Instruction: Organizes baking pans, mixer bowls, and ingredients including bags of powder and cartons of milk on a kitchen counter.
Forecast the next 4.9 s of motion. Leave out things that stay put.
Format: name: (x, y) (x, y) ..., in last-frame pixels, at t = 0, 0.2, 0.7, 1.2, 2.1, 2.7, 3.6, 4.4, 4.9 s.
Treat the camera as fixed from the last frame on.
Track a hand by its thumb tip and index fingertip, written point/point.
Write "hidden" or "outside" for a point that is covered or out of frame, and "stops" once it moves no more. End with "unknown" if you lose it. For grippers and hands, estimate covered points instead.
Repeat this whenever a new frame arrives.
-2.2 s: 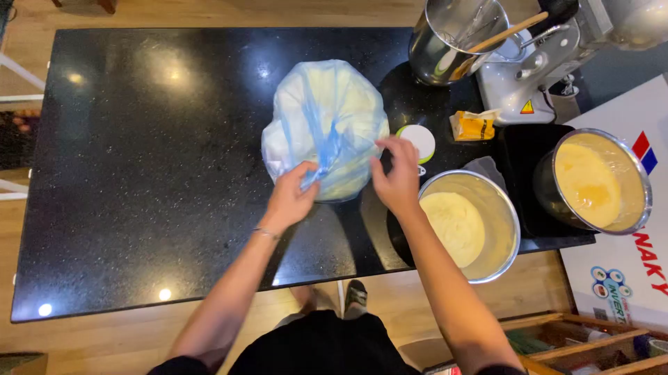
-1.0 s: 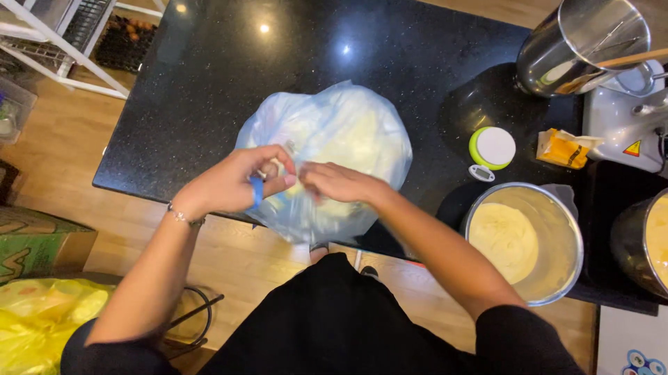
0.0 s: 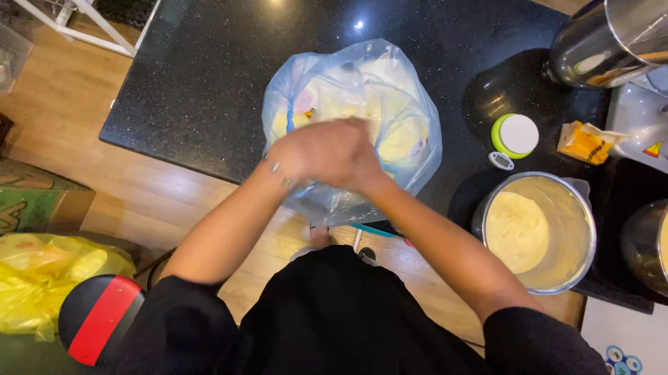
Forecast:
large blue plastic bag: (352, 120) (339, 125) (342, 125) (342, 127) (343, 142) (340, 136) (339, 126) stops
bag of pale yellow powder: (350, 112) (348, 125) (349, 129) (471, 109) (446, 140) stops
bag of pale yellow powder: (300, 138) (300, 138) (300, 138) (300, 145) (301, 165) (305, 142) (347, 160) (262, 160) (162, 243)
bag of pale yellow powder: hidden hidden hidden (395, 123) (395, 123) (395, 123) hidden (371, 117) (374, 117)
left hand: (352, 170)/(357, 149) (285, 126)/(292, 89) (303, 123)/(296, 96) (310, 189)/(314, 159) (324, 200)/(288, 214) (308, 148)/(307, 158) (341, 185)/(335, 128) (233, 170)/(254, 143) (138, 275)/(155, 233)
right hand: (330, 152)/(336, 126) (328, 169)/(351, 136) (344, 176)/(352, 172) (537, 121)/(527, 132) (428, 92)/(437, 80) (332, 206)/(355, 167) (362, 179)/(369, 156) (369, 144)/(377, 121) (417, 113)/(433, 125)

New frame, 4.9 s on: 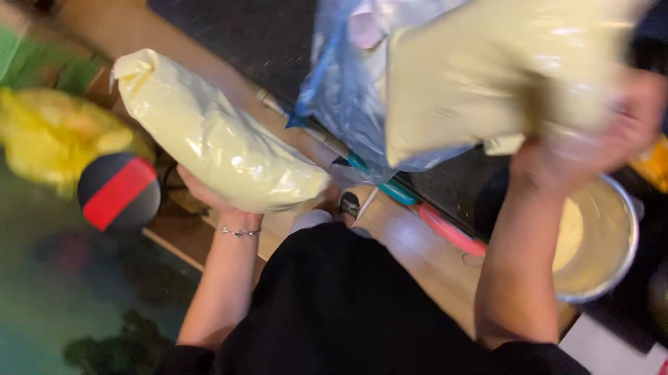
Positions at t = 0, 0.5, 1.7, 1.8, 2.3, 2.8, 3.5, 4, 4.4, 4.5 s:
bag of pale yellow powder: (503, 144) (503, 144) (503, 144) (503, 144) (503, 144) (503, 144) (503, 144) (503, 144) (528, 84) (527, 73)
bag of pale yellow powder: (214, 135) (111, 243) (227, 243) (227, 242) (221, 234) (251, 222) (315, 99) stops
bag of pale yellow powder: (501, 73) (266, 236) (364, 152) (354, 144) (318, 121) (321, 101) stops
left hand: (182, 159)/(207, 123) (94, 260)/(110, 231) (226, 257)/(239, 251) (226, 257)/(238, 251) (221, 246)/(234, 238) (244, 216)/(251, 210) (267, 207)/(273, 204) (273, 154)/(279, 154) (319, 180)/(325, 184) (320, 185)/(327, 188)
right hand: (586, 74)/(590, 97) (275, 193)/(262, 191) (336, 145)/(345, 145) (332, 139)/(342, 139) (282, 127)/(294, 125) (259, 235)/(266, 216) (314, 179)/(317, 177) (301, 177)/(304, 174) (480, 123)/(519, 84) (482, 120)/(512, 81)

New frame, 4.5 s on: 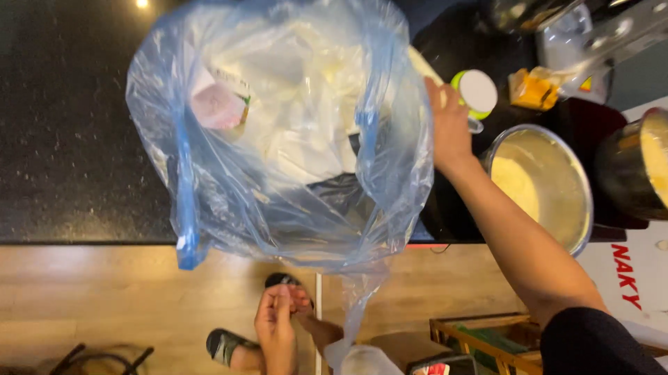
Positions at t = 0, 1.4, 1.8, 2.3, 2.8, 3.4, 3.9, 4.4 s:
large blue plastic bag: (284, 130) (284, 130) (284, 130) (284, 130) (284, 130) (297, 106) (262, 59) (206, 114)
bag of pale yellow powder: (423, 75) (217, 194) stops
bag of white powder: (308, 130) (308, 130) (308, 130) (308, 130) (321, 98) (344, 86) (452, 208) outside
labeled bag of white powder: hidden hidden hidden (282, 77) (260, 86) (277, 61) hidden hidden
left hand: (284, 295)/(293, 292) outside (79, 372)/(89, 366) (319, 172)/(316, 141) (269, 125)/(210, 76) (284, 108)/(280, 59) (234, 125)/(252, 96) (387, 337)/(393, 324)
right hand: (412, 135)/(422, 88) (177, 373)/(177, 362) (233, 328)/(231, 319) (305, 152)/(319, 132) (283, 142)/(347, 103) (315, 157)/(341, 121) (415, 258)/(405, 181) outside/(427, 368)

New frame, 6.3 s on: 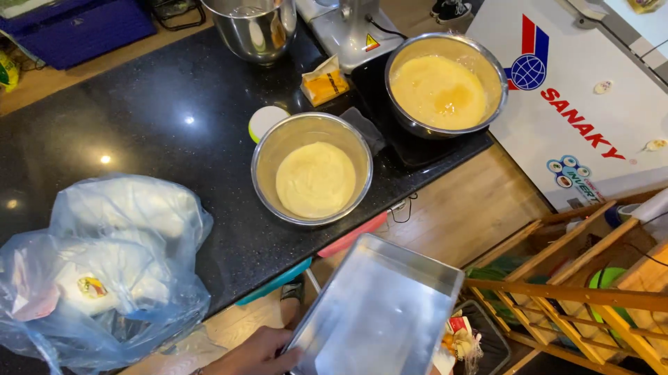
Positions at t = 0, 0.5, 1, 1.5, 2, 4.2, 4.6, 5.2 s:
bag of white powder: hidden hidden hidden (402, 331) (403, 313) hidden hidden hidden
stack of small metal baking pans: (376, 312) (223, 97) (185, 96) (227, 148) hidden (194, 94) stops
stack of large metal baking pans: hidden hidden hidden hidden (266, 249) (82, 100) (65, 100) (123, 136)
left hand: (295, 356)/(294, 352) (190, 165)/(201, 169) (173, 140)/(170, 150) (216, 180)/(212, 178) (265, 261)/(262, 262) (77, 176)/(88, 183) (61, 163)/(70, 164) (95, 188)/(71, 183)

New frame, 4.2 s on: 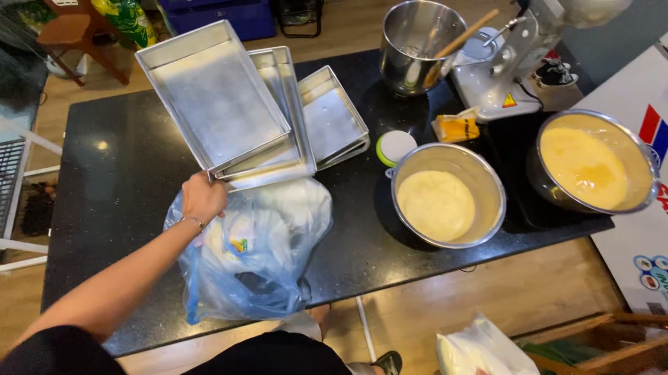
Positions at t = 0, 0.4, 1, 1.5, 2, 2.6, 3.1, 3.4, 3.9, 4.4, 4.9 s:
bag of white powder: hidden hidden hidden (463, 359) (454, 369) outside outside (460, 370) (472, 329) (463, 306) (465, 315)
stack of large metal baking pans: (224, 106) (199, 94) (238, 143) stops
red plastic bin lid: (427, 278) (427, 278) (427, 278) (427, 278) (427, 278) (443, 237) (438, 251) (423, 255) (374, 256) (362, 270) (362, 270)
left hand: (219, 181)/(223, 187) (197, 159)/(201, 160) (210, 184)/(191, 172) (343, 277)/(339, 273) (388, 300)/(382, 293) (451, 267)/(463, 249) (454, 275)/(463, 262) (443, 273)/(440, 270) (399, 280)/(395, 282) (422, 304)/(422, 314) (435, 312)/(432, 305)

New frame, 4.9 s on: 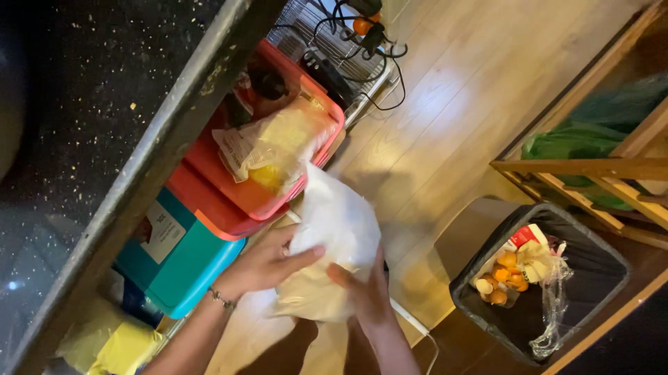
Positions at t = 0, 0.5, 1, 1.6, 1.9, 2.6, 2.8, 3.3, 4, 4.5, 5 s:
bag of white powder: (329, 248) (364, 194) (277, 115) (241, 74) (241, 74) hidden hidden hidden hidden hidden hidden
clear packet of yellowish ingredient: (277, 144) (298, 133) (330, 134) (294, 125) (265, 121) (177, 212) stops
left hand: (314, 247)/(316, 229) (275, 100)/(273, 91) (252, 101)/(246, 93) (246, 109)/(236, 100) (233, 142)/(220, 133) outside outside outside outside unknown
right hand: (333, 267)/(357, 232) (371, 232)/(390, 207) (279, 129)/(281, 119) (241, 155)/(240, 148) (293, 223)/(290, 217) (199, 317)/(202, 297) (111, 370)/(117, 348) outside outside unknown

